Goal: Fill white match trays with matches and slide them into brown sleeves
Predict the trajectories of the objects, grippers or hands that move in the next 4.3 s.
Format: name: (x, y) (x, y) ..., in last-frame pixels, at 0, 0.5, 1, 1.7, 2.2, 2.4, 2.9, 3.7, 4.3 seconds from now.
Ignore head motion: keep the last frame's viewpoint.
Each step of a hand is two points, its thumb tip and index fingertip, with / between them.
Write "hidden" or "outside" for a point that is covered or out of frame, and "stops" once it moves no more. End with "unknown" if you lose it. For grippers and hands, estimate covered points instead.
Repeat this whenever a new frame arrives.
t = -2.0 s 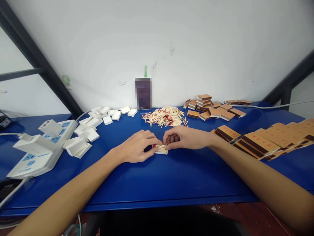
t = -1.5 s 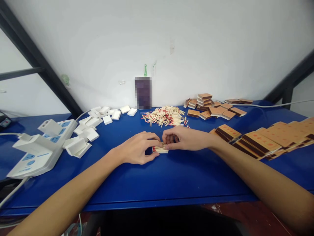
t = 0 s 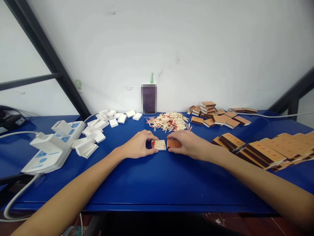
white tray filled with matches: (159, 145) (160, 146) (162, 146) (162, 146) (162, 149) (165, 148) hidden hidden hidden
brown matchbox sleeve: (174, 144) (173, 146) (173, 146) (170, 146) (170, 148) (174, 149) (230, 130) (234, 136) (234, 136)
brown matchbox sleeve: hidden hidden hidden hidden hidden hidden hidden (219, 119) (168, 155)
empty white match tray: (137, 117) (137, 117) (137, 117) (137, 117) (137, 117) (137, 117) (137, 117) (138, 120) (138, 123)
left hand: (158, 151)/(160, 142) (160, 152)/(165, 143) (164, 153)/(168, 144) (164, 143)/(164, 142) (164, 151)/(164, 142) (164, 146)/(164, 140) (164, 144)/(164, 144) (145, 123)/(145, 121) (137, 126)/(135, 127)
right hand: (170, 150)/(167, 141) (167, 153)/(163, 141) (169, 152)/(164, 141) (167, 152)/(163, 143) (167, 156)/(163, 147) (169, 154)/(161, 144) (222, 131)/(227, 130) (211, 119)/(216, 118) (174, 152)/(171, 148)

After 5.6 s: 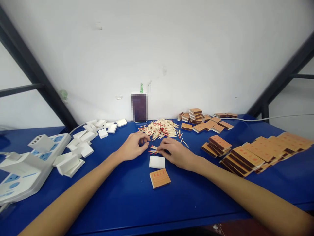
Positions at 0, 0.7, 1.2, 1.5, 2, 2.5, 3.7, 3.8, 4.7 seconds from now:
left hand: (147, 143)/(150, 143) (151, 151)/(151, 149) (150, 150)/(155, 148) (147, 149)/(156, 152) (145, 151)/(156, 152) (147, 154)/(156, 152) (146, 151)/(155, 150) (145, 151)/(153, 151) (149, 154)/(151, 154)
right hand: (159, 151)/(157, 153) (166, 150)/(163, 151) (164, 152)/(159, 152) (162, 151)/(158, 152) (162, 151)/(160, 153) (162, 152)/(158, 150) (160, 153)/(157, 153) stops

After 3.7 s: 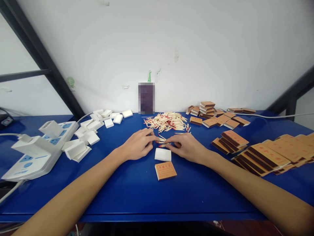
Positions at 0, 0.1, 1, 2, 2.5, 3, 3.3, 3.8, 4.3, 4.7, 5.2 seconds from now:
small bunch of red-tipped matches: (163, 142) (163, 142) (163, 142) (163, 143) (164, 145) (165, 148) stops
left hand: (151, 142)/(160, 142) (151, 142)/(159, 143) (155, 146)/(157, 146) (152, 147)/(160, 148) (150, 139)/(155, 140) (151, 139)/(155, 139) (150, 139)/(155, 138) (151, 141)/(157, 140) (151, 139)/(157, 138) (151, 140)/(157, 138) (152, 141)/(158, 141)
right hand: (166, 145)/(163, 145) (167, 145)/(163, 146) (166, 146)/(164, 146) (168, 145)/(167, 147) (166, 146)/(167, 147) (168, 141)/(165, 141) (167, 140)/(162, 140) (165, 141)/(162, 139) (165, 141)/(162, 140) (167, 139)/(164, 139) (168, 140)/(165, 141)

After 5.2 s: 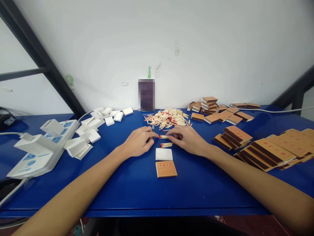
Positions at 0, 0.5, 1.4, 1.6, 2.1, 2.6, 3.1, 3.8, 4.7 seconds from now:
left hand: (153, 138)/(159, 138) (153, 138)/(158, 138) (152, 137)/(158, 137) (152, 137)/(158, 136) (152, 137)/(158, 137) (156, 139)/(164, 135) (156, 140)/(166, 137) (153, 140)/(164, 139) (154, 138)/(160, 137)
right hand: (169, 137)/(166, 138) (175, 136)/(172, 136) (166, 135)/(164, 137) (164, 137)/(164, 138) (170, 135)/(166, 137) (185, 125)/(178, 120) (181, 129)/(177, 129) (172, 131)/(169, 133) (166, 135)/(164, 138)

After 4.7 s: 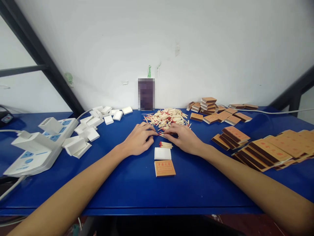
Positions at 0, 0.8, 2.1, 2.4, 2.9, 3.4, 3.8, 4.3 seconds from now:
right hand: (165, 135)/(163, 138) (165, 135)/(164, 137) (165, 138)/(164, 139) (170, 131)/(166, 130) (171, 130)/(169, 132) (171, 130)/(166, 131) (170, 133)/(168, 135) (171, 134)/(165, 132)

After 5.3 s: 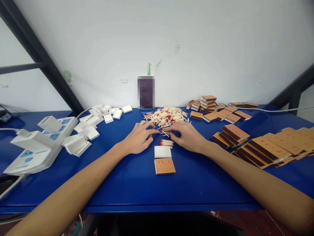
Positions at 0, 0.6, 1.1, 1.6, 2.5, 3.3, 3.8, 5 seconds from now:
left hand: (152, 136)/(161, 133) (152, 137)/(161, 132) (152, 137)/(162, 133) (153, 137)/(161, 134) (153, 136)/(161, 134) (162, 150)/(160, 152) (155, 131)/(156, 134) (156, 134)/(160, 131)
right hand: (169, 133)/(165, 134) (169, 134)/(164, 134) (170, 134)/(164, 134) (175, 132)/(168, 133) (168, 134)/(165, 136) (167, 145)/(163, 141) (164, 148)/(161, 143) (172, 128)/(165, 127)

